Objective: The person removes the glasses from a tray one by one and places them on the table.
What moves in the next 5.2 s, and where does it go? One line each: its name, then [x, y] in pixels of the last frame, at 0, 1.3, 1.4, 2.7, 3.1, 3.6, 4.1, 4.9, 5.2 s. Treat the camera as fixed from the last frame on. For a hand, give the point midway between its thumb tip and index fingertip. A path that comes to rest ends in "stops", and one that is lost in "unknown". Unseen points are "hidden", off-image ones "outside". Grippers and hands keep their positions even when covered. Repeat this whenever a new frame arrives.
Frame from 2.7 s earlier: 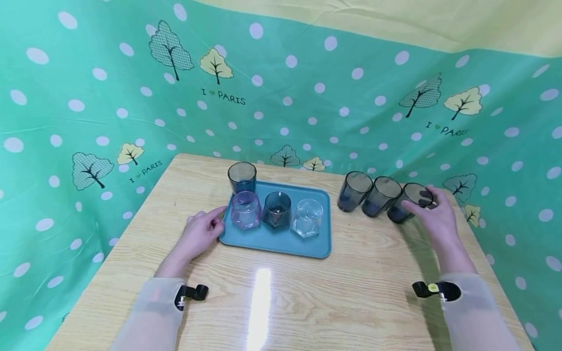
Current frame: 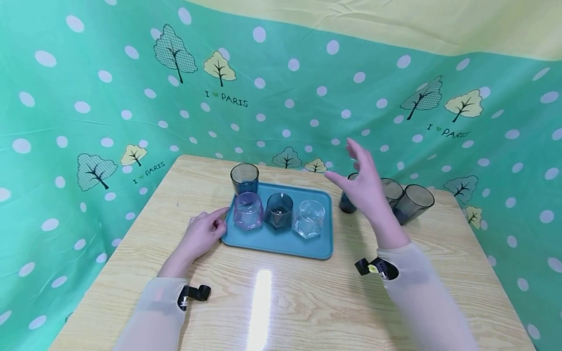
right hand: [336, 154] [260, 162] [258, 163] [244, 170] [242, 171] stops

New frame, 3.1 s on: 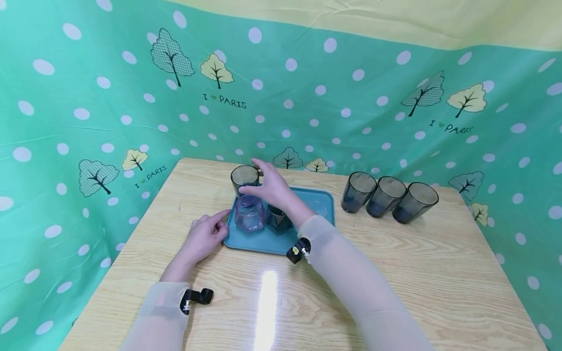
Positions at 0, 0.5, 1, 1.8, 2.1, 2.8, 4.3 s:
tall smoky blue tumbler: [246, 182] [246, 182] [246, 183] [245, 182] [246, 182] [246, 182] [263, 168]
right hand: [241, 173] [240, 173] [239, 174] [240, 175] [240, 175] [240, 176] [258, 156]

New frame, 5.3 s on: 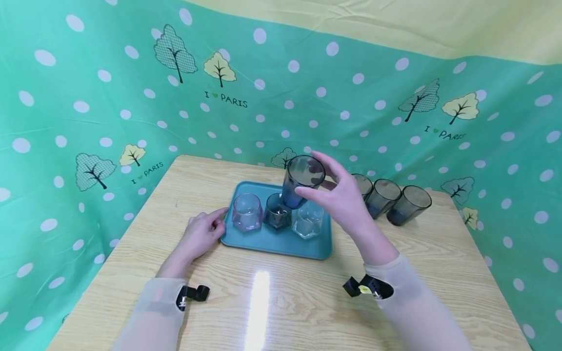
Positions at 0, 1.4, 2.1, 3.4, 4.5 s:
tall smoky blue tumbler: [302, 180] [362, 191] [388, 207] [425, 223] [443, 216]
right hand: [302, 168] [368, 177] [398, 187] [443, 209] [459, 209]

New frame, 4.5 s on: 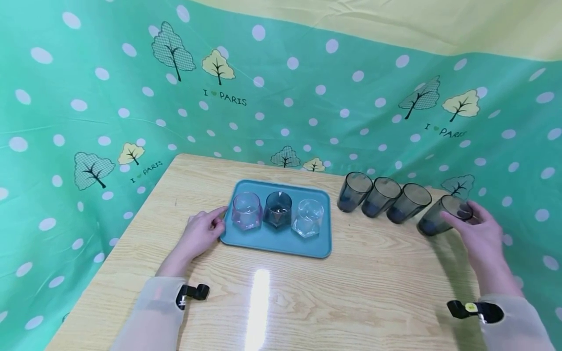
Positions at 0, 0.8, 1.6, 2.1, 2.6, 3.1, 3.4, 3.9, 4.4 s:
right hand: [459, 207] [452, 200] [452, 199] [459, 198] [463, 187] [437, 177] [411, 175] [368, 176] [337, 182]

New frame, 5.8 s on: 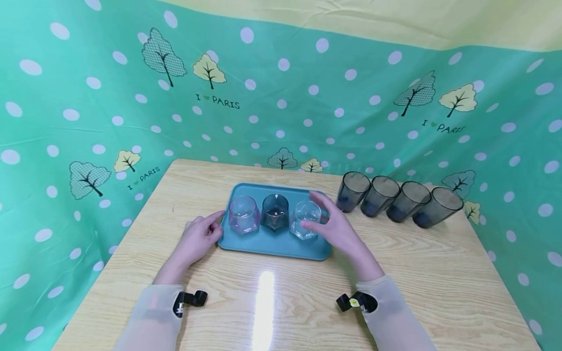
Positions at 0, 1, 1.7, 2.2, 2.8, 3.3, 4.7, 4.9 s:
short clear faceted glass: [305, 219] [305, 220] [305, 220] [306, 220] [307, 219] [316, 217] [348, 220] [349, 221]
right hand: [303, 207] [302, 212] [301, 213] [301, 213] [303, 212] [313, 210] [347, 213] [348, 213]

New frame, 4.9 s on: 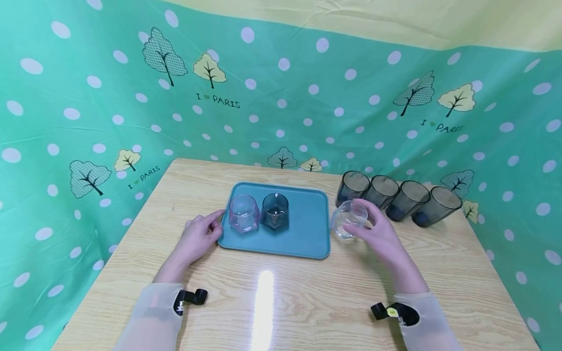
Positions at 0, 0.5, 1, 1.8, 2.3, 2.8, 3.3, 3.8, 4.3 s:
right hand: [348, 212] [350, 214] [352, 215] [352, 216] [352, 217] [353, 216] [355, 214] [357, 208] [351, 200]

